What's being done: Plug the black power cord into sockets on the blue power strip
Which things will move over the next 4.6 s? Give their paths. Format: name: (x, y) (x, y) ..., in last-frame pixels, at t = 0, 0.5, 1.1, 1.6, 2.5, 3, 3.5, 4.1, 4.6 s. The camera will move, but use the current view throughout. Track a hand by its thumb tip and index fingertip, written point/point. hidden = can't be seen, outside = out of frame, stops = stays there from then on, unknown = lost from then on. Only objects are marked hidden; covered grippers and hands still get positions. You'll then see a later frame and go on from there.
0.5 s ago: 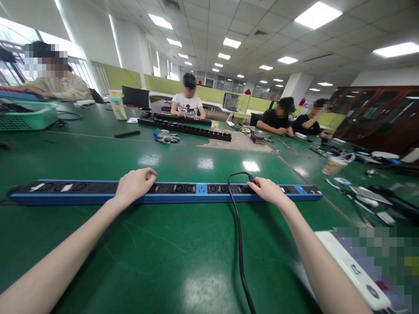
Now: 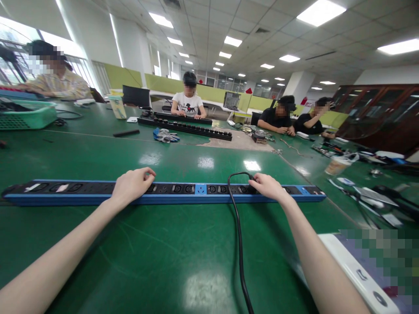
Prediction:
black power cord: (240, 227) (239, 227) (239, 228) (236, 223) (244, 227) (245, 231) (297, 252) (302, 252) (302, 251)
right hand: (250, 180)/(255, 185) (250, 179)/(255, 185) (250, 178)/(255, 185) (251, 172)/(254, 177) (277, 174)/(283, 184) (274, 180)/(283, 186) (280, 191)/(276, 185) stops

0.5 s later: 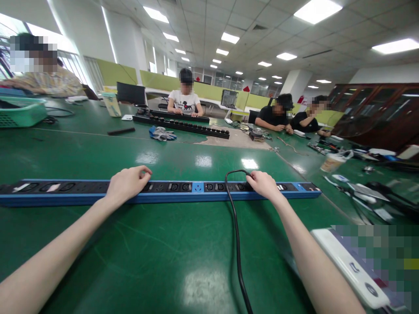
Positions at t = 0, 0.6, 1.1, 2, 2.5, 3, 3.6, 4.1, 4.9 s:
black power cord: (236, 225) (236, 226) (234, 221) (242, 225) (243, 229) (293, 248) stops
right hand: (248, 177)/(253, 183) (248, 176)/(253, 183) (249, 170)/(251, 175) (274, 172)/(280, 181) (271, 178)/(280, 184) (277, 189)/(273, 182) (276, 188)/(274, 182) (274, 188)/(273, 183) (272, 186)/(270, 184)

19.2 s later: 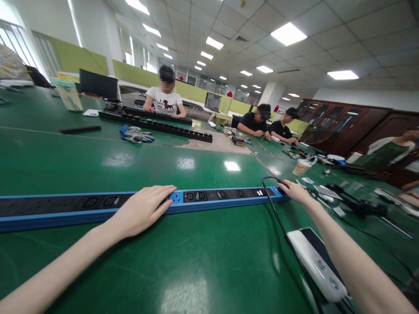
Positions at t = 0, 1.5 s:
left hand: (171, 203)/(177, 190) (255, 205)/(260, 192)

